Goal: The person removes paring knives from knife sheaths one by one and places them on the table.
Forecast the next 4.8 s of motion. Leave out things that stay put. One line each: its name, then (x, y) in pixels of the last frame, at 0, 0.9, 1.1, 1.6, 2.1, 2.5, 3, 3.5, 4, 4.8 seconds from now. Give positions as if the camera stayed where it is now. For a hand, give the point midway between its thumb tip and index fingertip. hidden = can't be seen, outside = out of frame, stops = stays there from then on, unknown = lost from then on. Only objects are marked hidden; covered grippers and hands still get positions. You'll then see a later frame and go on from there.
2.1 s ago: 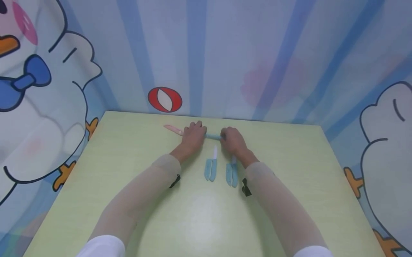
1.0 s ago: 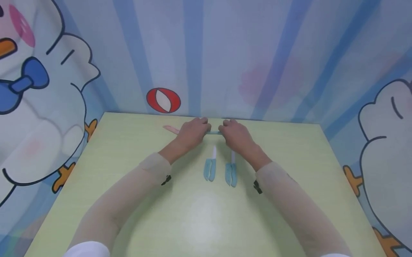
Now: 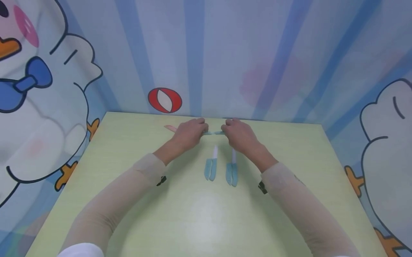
blue-handled paring knife: (216, 133) (217, 132) (217, 132) (218, 131) (218, 130) (217, 125) (213, 120) (212, 121) (209, 123) (202, 137)
blue knife sheath: (207, 133) (202, 133) (201, 132) (200, 131) (196, 130) (194, 132) (199, 132) (200, 132) (198, 134) (195, 149)
left hand: (204, 133) (200, 133) (199, 134) (198, 135) (197, 132) (196, 130) (199, 130) (199, 128) (197, 131) (194, 143)
right hand: (225, 132) (225, 132) (225, 132) (226, 132) (225, 132) (224, 129) (218, 127) (214, 129) (207, 133) (202, 145)

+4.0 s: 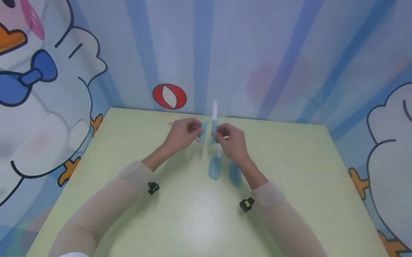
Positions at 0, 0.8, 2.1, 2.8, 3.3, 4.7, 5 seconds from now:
blue-handled paring knife: (214, 122) (207, 136) (201, 152) (200, 155) (199, 157) (200, 159) (200, 160)
blue knife sheath: (203, 133) (199, 147) (193, 163) (193, 165) stops
left hand: (202, 129) (198, 141) (193, 154) (192, 158) (191, 159) (190, 159) (187, 154)
right hand: (213, 132) (206, 144) (201, 157) (201, 160) (202, 162) (203, 161) (203, 155)

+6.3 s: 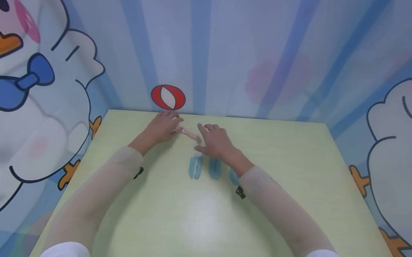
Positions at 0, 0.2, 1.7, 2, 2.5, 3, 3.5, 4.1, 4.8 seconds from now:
pink-handled paring knife: (186, 132) (186, 132) (188, 133) (188, 133) (188, 131) (191, 132) (193, 133) (196, 135) (196, 136)
pink knife sheath: (178, 128) (178, 128) hidden hidden hidden (186, 132) (189, 134) stops
left hand: (182, 127) (181, 128) (181, 132) (180, 131) (180, 130) (184, 131) (186, 133) stops
right hand: (197, 135) (195, 135) (195, 137) (195, 136) (193, 133) (200, 134) (203, 134) (205, 135) (206, 138)

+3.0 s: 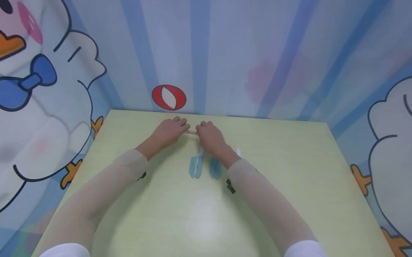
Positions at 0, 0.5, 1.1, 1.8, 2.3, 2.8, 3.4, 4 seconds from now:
pink-handled paring knife: (192, 132) (194, 133) (197, 134) (197, 136) (199, 136) (198, 135) (201, 133) (201, 128)
right hand: (201, 134) (204, 134) (206, 135) (207, 137) (209, 138) (209, 137) (212, 136) (210, 132)

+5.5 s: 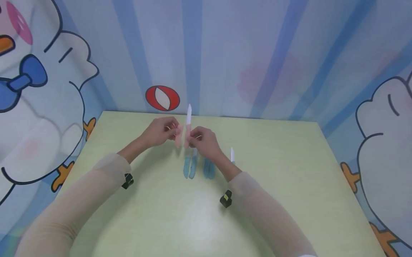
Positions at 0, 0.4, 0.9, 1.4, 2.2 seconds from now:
pink-handled paring knife: (189, 126) (185, 128) (181, 137) (179, 144) (174, 152)
pink knife sheath: (178, 136) (175, 138) (172, 146) (168, 156) (166, 161)
left hand: (181, 130) (178, 133) (175, 139) (171, 146) (169, 153)
right hand: (190, 137) (187, 139) (183, 146) (180, 153) (176, 160)

